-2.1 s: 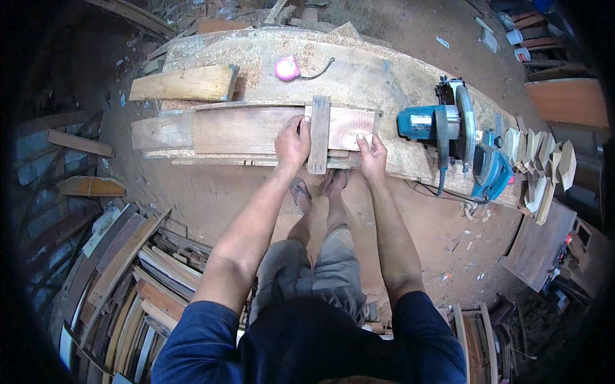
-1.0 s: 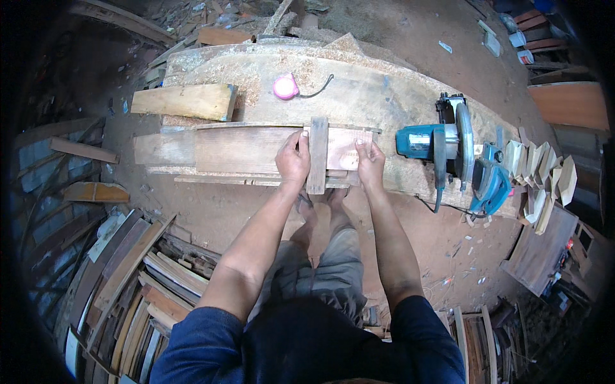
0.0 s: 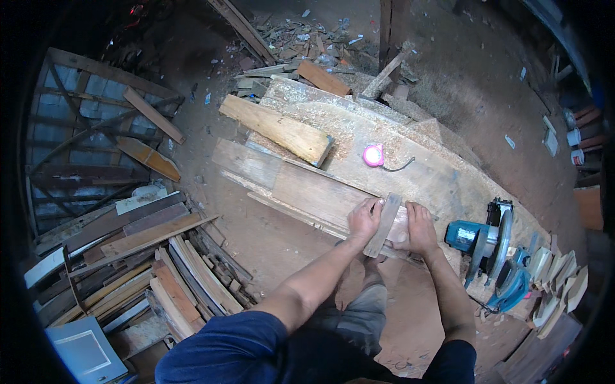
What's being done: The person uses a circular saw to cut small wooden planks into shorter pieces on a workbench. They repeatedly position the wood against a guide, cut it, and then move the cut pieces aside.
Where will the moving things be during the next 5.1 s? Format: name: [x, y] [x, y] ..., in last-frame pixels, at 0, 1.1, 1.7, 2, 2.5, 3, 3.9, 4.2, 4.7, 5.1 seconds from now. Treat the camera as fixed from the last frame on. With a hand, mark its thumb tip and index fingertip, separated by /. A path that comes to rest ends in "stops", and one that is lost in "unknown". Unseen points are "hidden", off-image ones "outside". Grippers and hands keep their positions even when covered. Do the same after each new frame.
teal circular saw: [485, 240] [485, 240] [485, 240] [485, 240] [485, 240] [485, 240] [485, 240] [485, 240] [483, 250] [421, 293]
left hand: [380, 201]/[379, 202] [379, 200]/[378, 200] [382, 201]/[374, 200] [400, 213]/[373, 200] [400, 213]/[375, 200] [400, 213]/[373, 199] [398, 214]/[372, 200] [391, 207]/[369, 197] [384, 206]/[369, 201] [375, 201]/[370, 205]
right hand: [394, 245]/[409, 203] [397, 243]/[409, 203] [403, 233]/[427, 208] [422, 214]/[422, 211] [439, 207]/[442, 201] [457, 212]/[452, 201] [396, 246]/[411, 205] [452, 252]/[479, 246] [481, 261]/[485, 260] [419, 319]/[425, 312]

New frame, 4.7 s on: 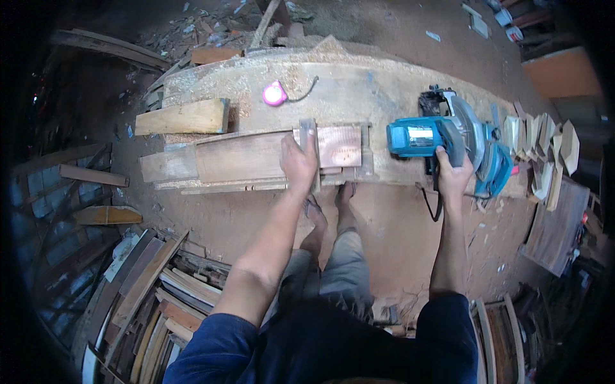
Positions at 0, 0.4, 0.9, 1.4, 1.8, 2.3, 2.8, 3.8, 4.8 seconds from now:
teal circular saw: [437, 136] [384, 209] [361, 211] [354, 207] [354, 202] [354, 195] [353, 186] [352, 164] [414, 112]
short pinkish wood piece: [331, 147] [330, 147] [330, 144] [328, 141] [327, 137] [327, 134] hidden hidden [331, 151]
left hand: [306, 138]/[292, 140] [295, 137]/[294, 144] [296, 136]/[294, 141] [294, 137]/[292, 141] [294, 137]/[291, 139] [295, 138]/[293, 142] [295, 139]/[293, 146] stops
right hand: [440, 149]/[444, 146] [399, 238]/[402, 227] [374, 238]/[376, 232] [367, 236]/[370, 229] [366, 232]/[369, 225] [367, 226]/[370, 219] [369, 218]/[371, 211] [373, 196]/[372, 192] [430, 135]/[428, 128]

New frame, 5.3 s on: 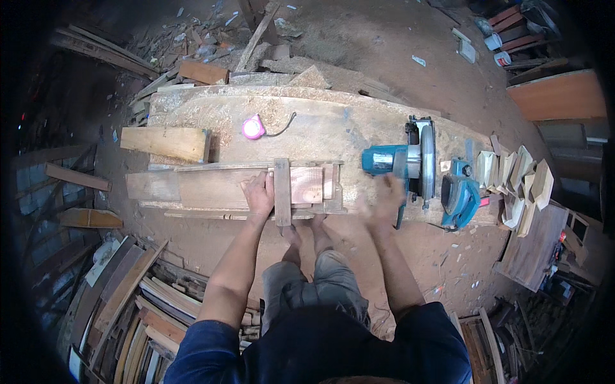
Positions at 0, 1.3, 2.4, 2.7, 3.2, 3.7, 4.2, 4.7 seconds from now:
teal circular saw: [404, 160] [404, 160] [404, 160] [404, 160] [404, 160] [411, 164] [358, 254] [323, 252]
short pinkish wood piece: [300, 184] [303, 196] [302, 193] [302, 193] [303, 194] [304, 194] [303, 191] [303, 183]
left hand: [270, 174]/[268, 180] [277, 184]/[274, 185] [277, 181]/[274, 181] [275, 182]/[275, 175] [291, 192]/[276, 174] [291, 189]/[276, 169] stops
right hand: [362, 193]/[380, 175] [305, 218]/[302, 183] [308, 218]/[305, 181] [307, 219]/[305, 181] [320, 201]/[336, 171] [401, 169]/[418, 166] [377, 278]/[372, 275] [341, 272]/[337, 269]

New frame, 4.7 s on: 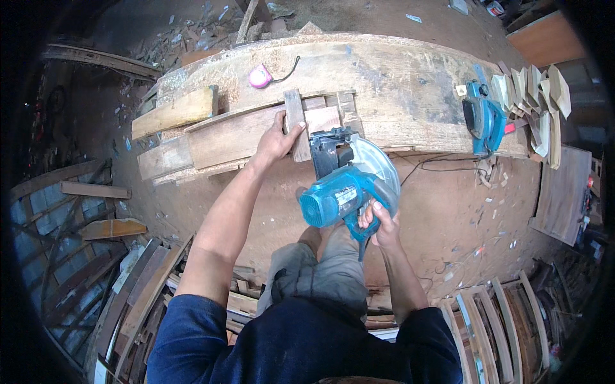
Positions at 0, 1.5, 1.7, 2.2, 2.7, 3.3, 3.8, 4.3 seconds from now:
teal circular saw: [351, 187] [343, 160] [342, 152] [339, 133] [371, 99] [424, 78] stops
short pinkish wood piece: [317, 123] [322, 129] hidden hidden hidden [305, 141] [345, 130] [568, 101]
left hand: [303, 125]/[284, 114] [303, 127]/[284, 115] [303, 126]/[285, 115] [294, 131]/[282, 117] [288, 135]/[281, 118] [296, 133]/[278, 135] [294, 130]/[285, 133] [300, 131]/[287, 134]
right hand: [375, 205]/[370, 205] [372, 174]/[367, 182] [368, 168]/[364, 168] [359, 148]/[354, 147] [375, 111]/[370, 122] [379, 100]/[397, 80] [361, 131]/[369, 128] [578, 108]/[574, 107]

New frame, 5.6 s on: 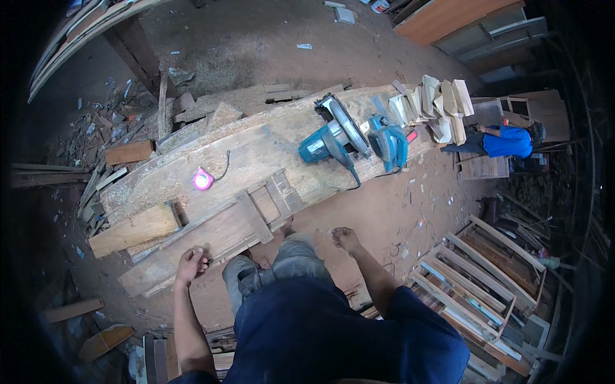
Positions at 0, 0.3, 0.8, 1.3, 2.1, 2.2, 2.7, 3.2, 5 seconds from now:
long pale yellow plank: [135, 229] [135, 229] [135, 229] [128, 236] [124, 263] [130, 277] [158, 275] [163, 272] [169, 268]
left hand: [200, 249]/[205, 253] [188, 252]/[194, 257] [155, 229]/[164, 235] [133, 222]/[127, 246] [108, 247]/[114, 243] [113, 265]/[120, 262] [163, 271]/[151, 281] [175, 267]/[152, 277] [181, 263]/[193, 257]
right hand: [334, 232]/[332, 232] [307, 234]/[305, 232] [324, 242]/[320, 240] [327, 249]/[326, 247] [460, 124]/[470, 119] [457, 116]/[471, 110] [460, 104]/[471, 102] [475, 104]/[469, 100] [235, 237]/[231, 217]

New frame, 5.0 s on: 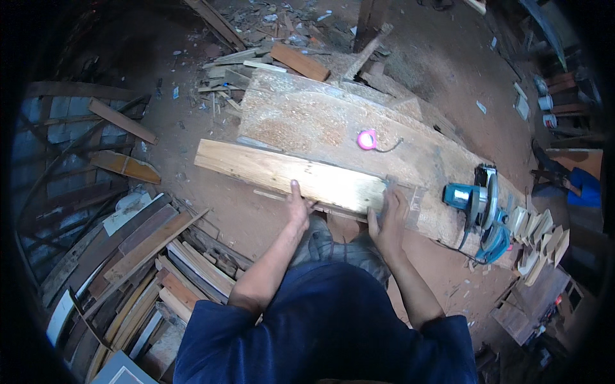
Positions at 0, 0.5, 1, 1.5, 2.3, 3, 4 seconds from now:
long pale yellow plank: [290, 176] [303, 176] [303, 190] [288, 183] [289, 187] [327, 188] [327, 185]
left hand: [292, 181]/[300, 185] [310, 187]/[325, 192] [210, 146]/[207, 150] [182, 146]/[191, 147] [212, 162]/[211, 164] [236, 163]/[227, 163] [343, 205]/[356, 168]
right hand: [374, 207]/[388, 191] [390, 201]/[407, 187] [384, 219]/[392, 207] [372, 214]/[382, 199] [376, 208]/[392, 201] [409, 209]/[419, 204] [406, 206]/[411, 200]

